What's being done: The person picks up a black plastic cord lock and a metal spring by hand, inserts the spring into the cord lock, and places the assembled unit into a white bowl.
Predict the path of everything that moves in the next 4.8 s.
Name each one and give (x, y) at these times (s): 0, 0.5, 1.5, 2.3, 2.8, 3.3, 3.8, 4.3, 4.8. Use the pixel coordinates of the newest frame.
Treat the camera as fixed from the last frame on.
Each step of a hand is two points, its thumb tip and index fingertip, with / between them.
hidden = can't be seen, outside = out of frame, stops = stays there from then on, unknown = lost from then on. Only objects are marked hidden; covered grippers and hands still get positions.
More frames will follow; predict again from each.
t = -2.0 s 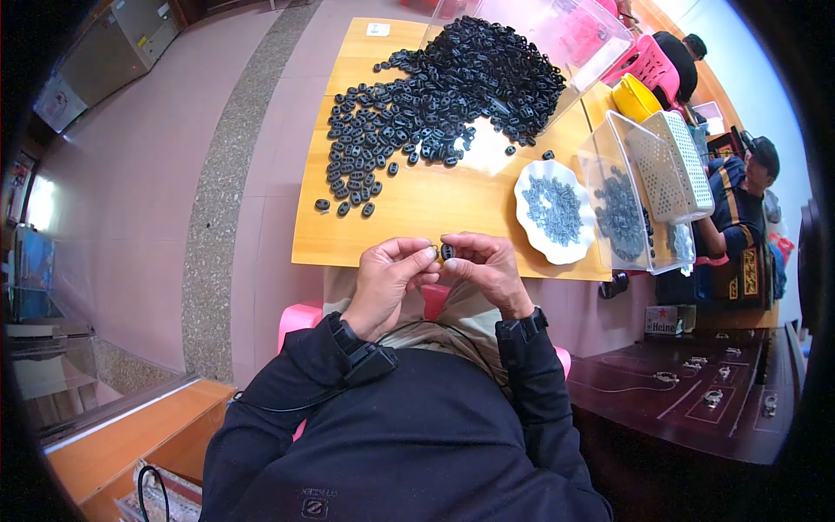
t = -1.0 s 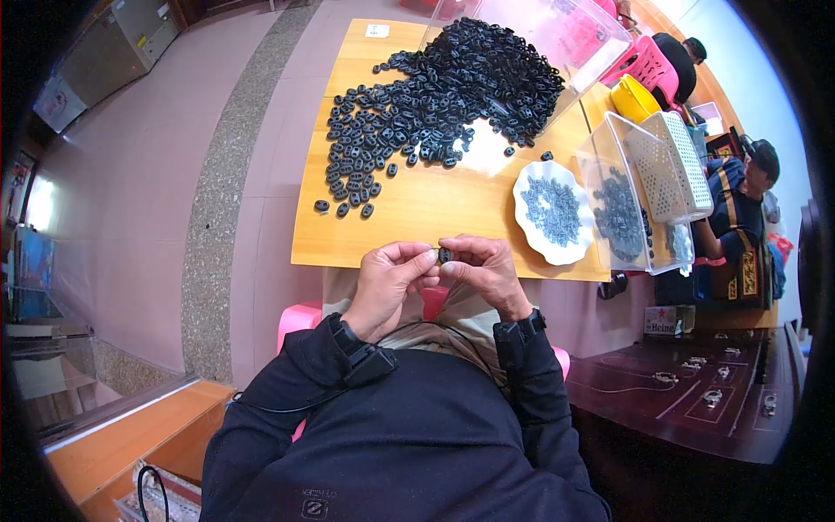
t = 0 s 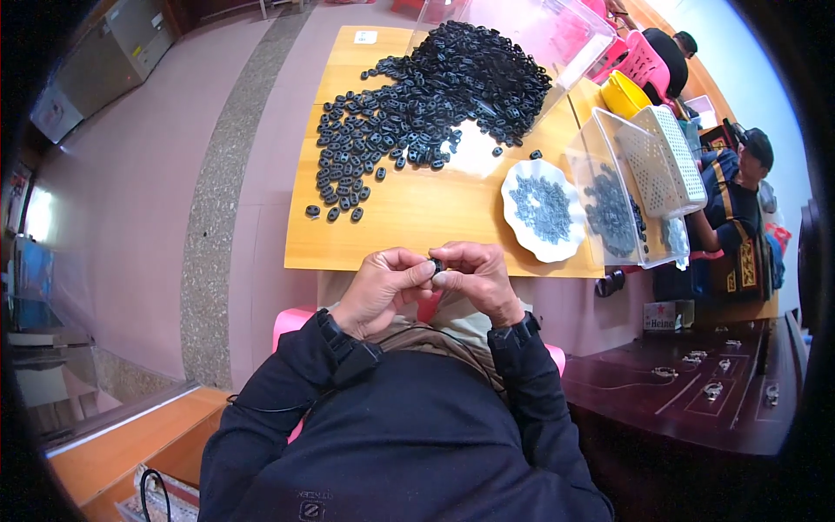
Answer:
left hand: (425, 265)/(428, 265) (423, 260)/(432, 261) (421, 266)/(423, 262) (432, 271)/(436, 267) (428, 265)/(431, 264) (418, 253)/(420, 250) stops
right hand: (438, 277)/(432, 254) (434, 275)/(425, 251) (425, 288)/(426, 264) (606, 230)/(618, 217) (494, 200)/(495, 184) (415, 179)/(418, 165) (426, 185)/(425, 173) (430, 190)/(429, 181) (440, 188)/(445, 180)

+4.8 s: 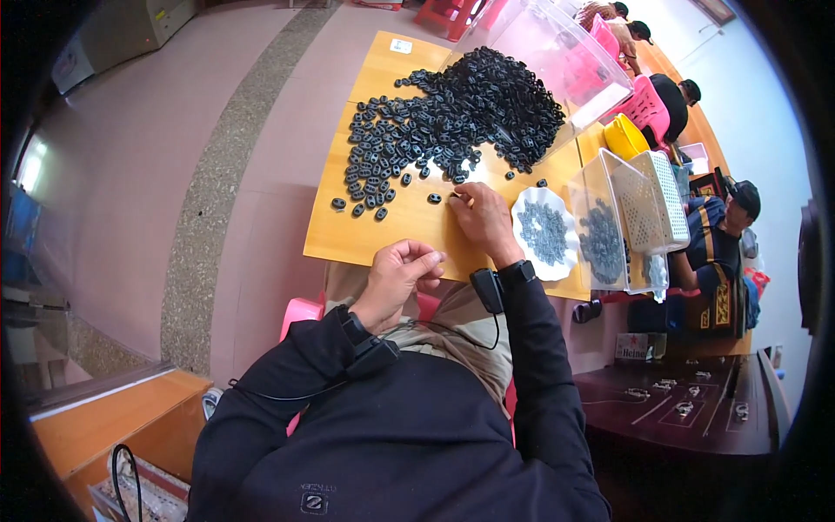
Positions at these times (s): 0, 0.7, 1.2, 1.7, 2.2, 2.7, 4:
small black plastic plunger: hidden hidden hidden hidden (441, 249) (444, 261) (448, 265)
right hand: (456, 202)/(460, 195) (463, 190)/(462, 181) (471, 185)/(468, 175) (469, 186)/(469, 184) (447, 250)/(445, 246) (513, 253)/(514, 244) (540, 241)/(542, 242)

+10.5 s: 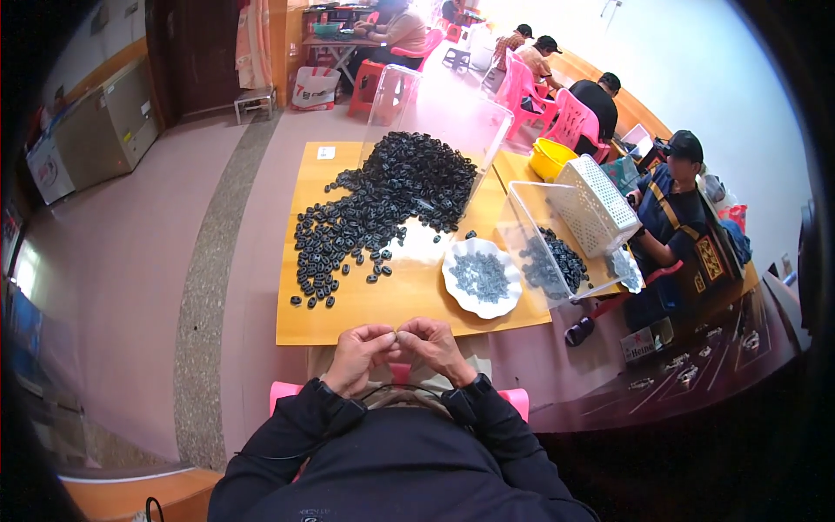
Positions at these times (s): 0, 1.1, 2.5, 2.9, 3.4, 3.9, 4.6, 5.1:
black oval cord lock: (386, 270) (386, 270) (394, 313) (386, 322) (389, 322) stops
left hand: (389, 336)/(391, 332) (387, 331)/(390, 324) (378, 325)/(380, 319) stops
right hand: (401, 334)/(398, 335) (413, 324)/(410, 323) (399, 318)/(398, 312) stops

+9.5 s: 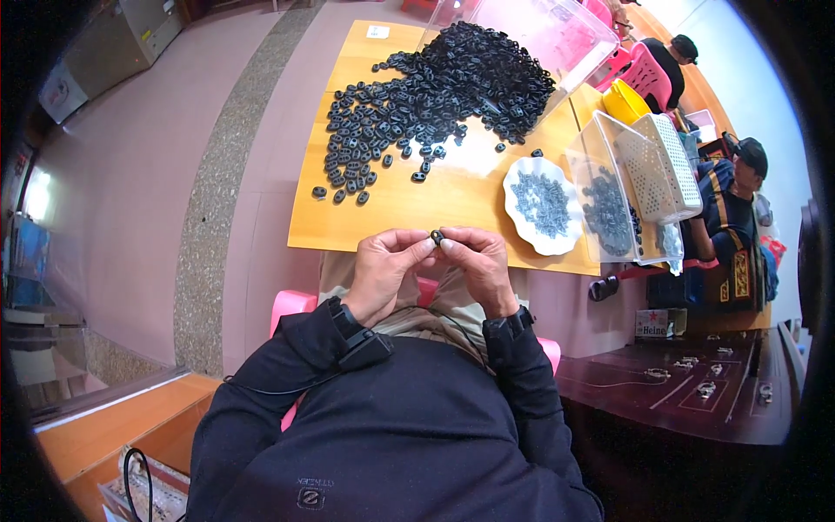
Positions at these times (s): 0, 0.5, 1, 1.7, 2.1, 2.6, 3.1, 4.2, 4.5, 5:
small black cord lock piece: hidden hidden hidden hidden hidden hidden hidden (445, 174) (446, 193) (424, 230)
right hand: (446, 244)/(440, 231) (452, 248)/(444, 239) (446, 242)/(438, 236) (651, 216)/(655, 211) (524, 192)/(526, 188) (523, 196)/(523, 192) (445, 176)/(442, 163) (449, 179)/(450, 172) (445, 199)/(454, 191) (428, 236)/(423, 226)

